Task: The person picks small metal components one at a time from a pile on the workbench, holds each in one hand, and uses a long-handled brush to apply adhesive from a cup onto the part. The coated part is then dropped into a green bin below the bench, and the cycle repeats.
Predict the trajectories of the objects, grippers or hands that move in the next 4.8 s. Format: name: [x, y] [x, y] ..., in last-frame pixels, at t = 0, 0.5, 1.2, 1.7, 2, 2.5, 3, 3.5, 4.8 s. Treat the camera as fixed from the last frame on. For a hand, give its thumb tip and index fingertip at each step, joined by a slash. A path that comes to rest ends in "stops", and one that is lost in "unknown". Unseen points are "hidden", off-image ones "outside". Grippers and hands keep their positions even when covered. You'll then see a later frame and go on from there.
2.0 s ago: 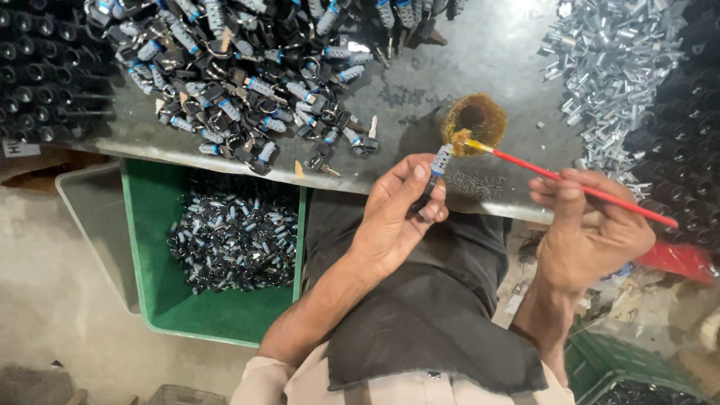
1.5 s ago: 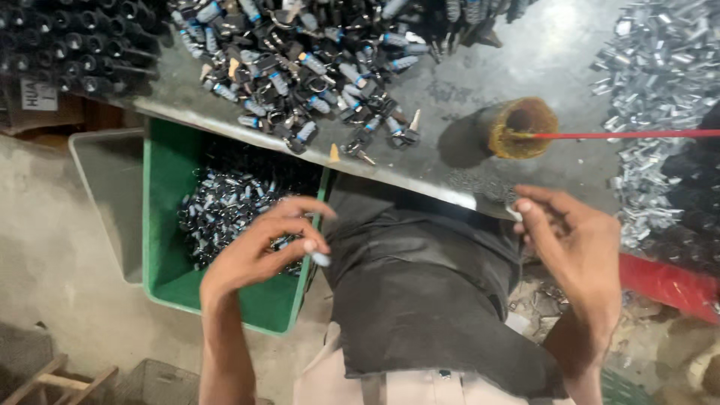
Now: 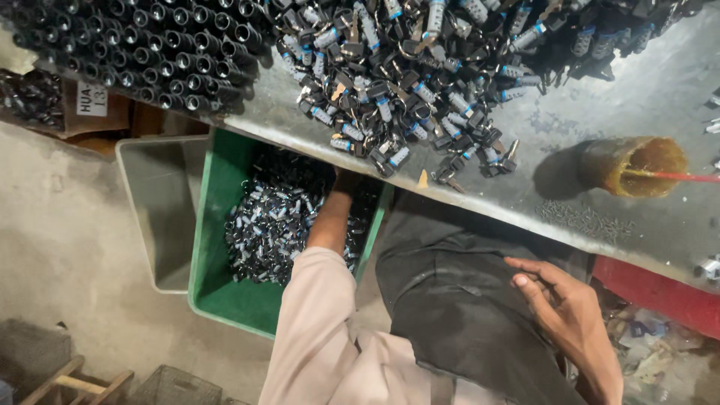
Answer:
black-headed key: hidden hidden [422, 257] [470, 261] [590, 289] hidden hidden hidden hidden
grey lock cylinder with keys: hidden hidden hidden hidden hidden [423, 112] [460, 183] [456, 186] [516, 255]
left hand: [372, 147]/[363, 136] [367, 147]/[360, 134] [405, 242]/[414, 247] [422, 235]/[426, 239] [417, 130]/[438, 106] [434, 113]/[428, 98] [458, 181]/[452, 196] [461, 199]/[475, 181] [502, 249]/[519, 245]
right hand: [519, 283]/[515, 260] [526, 290]/[519, 271] [440, 265]/[432, 239] [501, 257]/[496, 246] [629, 275]/[625, 262] unknown

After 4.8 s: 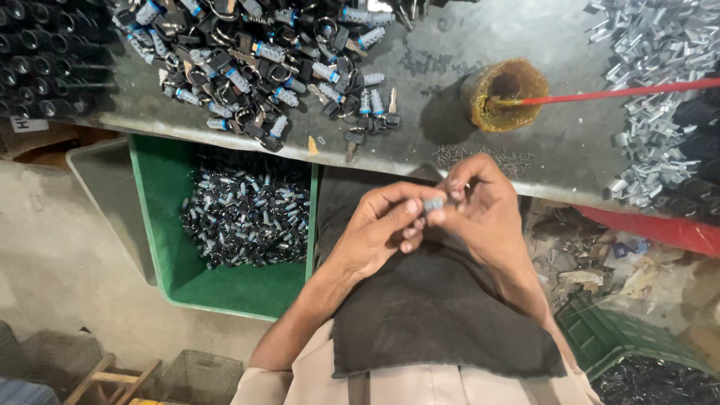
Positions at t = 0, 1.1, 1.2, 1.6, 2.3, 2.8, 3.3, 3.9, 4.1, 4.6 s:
grey lock cylinder with keys: [377, 104] [377, 104] [377, 104] [387, 138] [403, 189] [413, 150] [404, 163] [396, 160] [401, 164] [406, 168]
left hand: [416, 203]/[437, 195] [353, 183]/[338, 176] [380, 131]/[361, 126] [400, 113]/[387, 96] [431, 197]/[427, 191] [417, 153]/[408, 149] [416, 167]/[413, 173] [417, 163]/[413, 166] [420, 169]/[417, 175] [425, 172]/[420, 188]
right hand: [437, 210]/[464, 179] [532, 164]/[537, 148] [477, 186]/[482, 163] [430, 187]/[426, 159] [445, 201]/[452, 192] [437, 175]/[444, 168] [430, 180]/[435, 173] [435, 175]/[443, 159] [431, 174]/[435, 168] [434, 177]/[442, 180]

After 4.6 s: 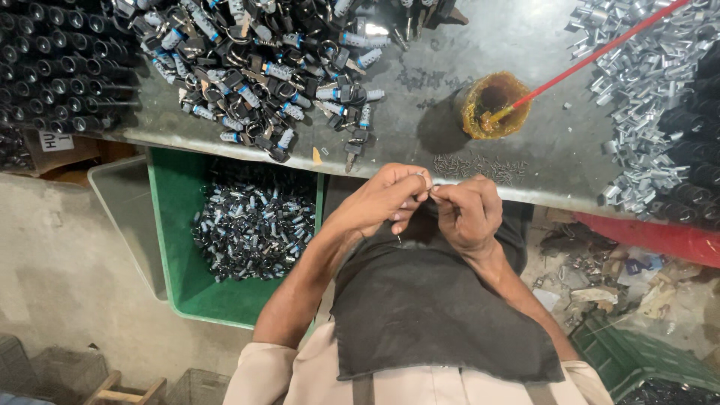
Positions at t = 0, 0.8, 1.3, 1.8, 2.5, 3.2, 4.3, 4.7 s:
red long-handled brush: [589, 58] [589, 58] [589, 58] [589, 58] [611, 150] [596, 68] stops
grey lock cylinder with keys: [406, 178] [415, 184] [423, 189] [435, 200] [455, 140] hidden hidden hidden
grey lock cylinder with keys: [364, 116] [364, 116] [364, 116] [364, 116] [364, 116] [364, 116] [432, 179] [434, 182]
left hand: [425, 183]/[421, 198] [412, 191]/[422, 178] [414, 193]/[429, 184] [422, 198]/[440, 189] [433, 147]/[446, 143] [331, 196]/[323, 185] [422, 187]/[436, 177] [420, 187]/[438, 179]
right hand: [434, 187]/[441, 191] [427, 197]/[437, 189] [435, 200]/[442, 193] [456, 198]/[478, 172] [605, 141]/[605, 134] [417, 200]/[414, 174] [442, 195]/[450, 187] [443, 195]/[452, 188]

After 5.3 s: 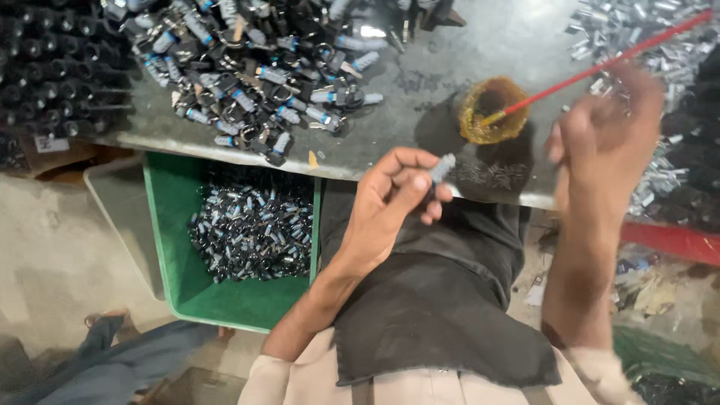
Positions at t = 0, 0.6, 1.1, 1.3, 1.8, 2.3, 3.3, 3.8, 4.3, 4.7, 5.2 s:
red long-handled brush: [594, 70] [613, 159] [597, 109] [597, 109] [597, 109] [597, 109] [597, 109] [606, 157] [597, 114] stops
grey lock cylinder with keys: [441, 170] [457, 146] hidden hidden hidden hidden hidden hidden hidden hidden hidden
grey lock cylinder with keys: [371, 98] [371, 98] [345, 94] [334, 92] [396, 189] [405, 154] [439, 199] [452, 137] hidden hidden hidden
grey lock cylinder with keys: [318, 116] [318, 116] [318, 116] [318, 116] [318, 116] [318, 116] [318, 116] [318, 116] [318, 116] [342, 132] [405, 191]
left hand: [420, 180]/[433, 167] [440, 164]/[456, 161] [374, 96]/[373, 87] [334, 100]/[350, 90] [418, 196]/[416, 196] [411, 162]/[403, 158] [424, 201]/[438, 191] [431, 146]/[445, 143] [337, 220]/[333, 207] [339, 140]/[336, 124] [394, 181]/[414, 188]
right hand: [559, 116]/[584, 89] [601, 148]/[599, 144] [464, 181]/[467, 156] [432, 185]/[441, 148] [430, 206]/[435, 195] [435, 185]/[447, 181] [479, 197]/[506, 162] [617, 152]/[616, 148] [463, 202]/[465, 175] [403, 185]/[410, 141] [453, 191]/[459, 194]

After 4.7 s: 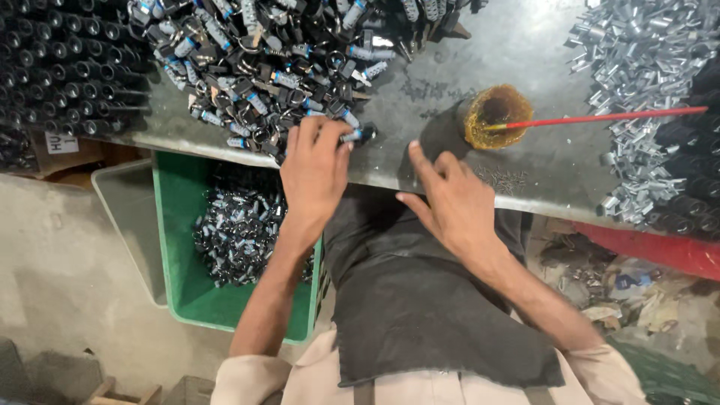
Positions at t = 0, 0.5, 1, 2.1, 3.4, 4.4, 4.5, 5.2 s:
red long-handled brush: [594, 118] [594, 118] [594, 118] [593, 146] [602, 111] [602, 111] [602, 111] [598, 168]
grey lock cylinder with keys: [350, 136] [409, 195] [423, 197] [451, 149] hidden hidden hidden hidden
grey lock cylinder with keys: [350, 118] [350, 118] [350, 118] [350, 118] [348, 159] [443, 203] [443, 205] [456, 148]
left hand: [346, 146]/[343, 130] [398, 186]/[418, 193] [413, 204]/[425, 191] [431, 157]/[447, 155] [340, 154]/[356, 157] [428, 207]/[443, 197] [428, 207]/[445, 197] [435, 155]/[449, 153]
right hand: [406, 191]/[414, 149] [456, 197]/[462, 200] [433, 214]/[444, 207] [579, 147]/[581, 140] [417, 204]/[427, 168] [449, 215]/[471, 194] [479, 205]/[503, 171] [598, 167]/[607, 164]

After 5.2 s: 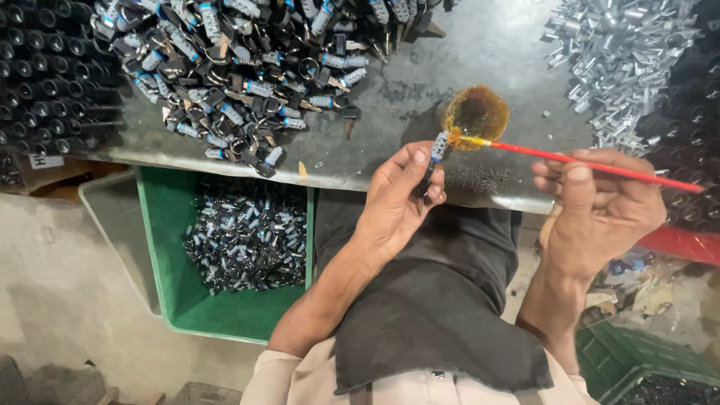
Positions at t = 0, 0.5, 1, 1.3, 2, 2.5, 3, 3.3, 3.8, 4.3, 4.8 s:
red long-handled brush: [579, 163] [568, 122] [568, 122] [568, 122] [568, 122] [568, 122] [568, 122] [554, 124] [579, 167] [573, 145] [573, 145]
grey lock cylinder with keys: hidden hidden [348, 121] [354, 167] [407, 170] [410, 190] [419, 205] [430, 160] [438, 150] hidden hidden
left hand: [418, 155]/[434, 152] [357, 112]/[349, 99] [341, 119]/[342, 109] [348, 162]/[366, 168] [411, 175]/[406, 171] [404, 196]/[414, 188] [406, 201]/[423, 195] [413, 169]/[423, 164] [418, 157]/[434, 154] [349, 99]/[358, 80] [356, 163]/[373, 183]
right hand: [580, 162]/[590, 158] [495, 182]/[495, 165] [425, 194]/[435, 157] [403, 202]/[403, 175] [428, 190]/[433, 182] [421, 201]/[428, 196] [428, 210]/[451, 181] [539, 128]/[556, 114] [567, 163]/[570, 155] [402, 182]/[410, 148] [416, 206]/[414, 194]

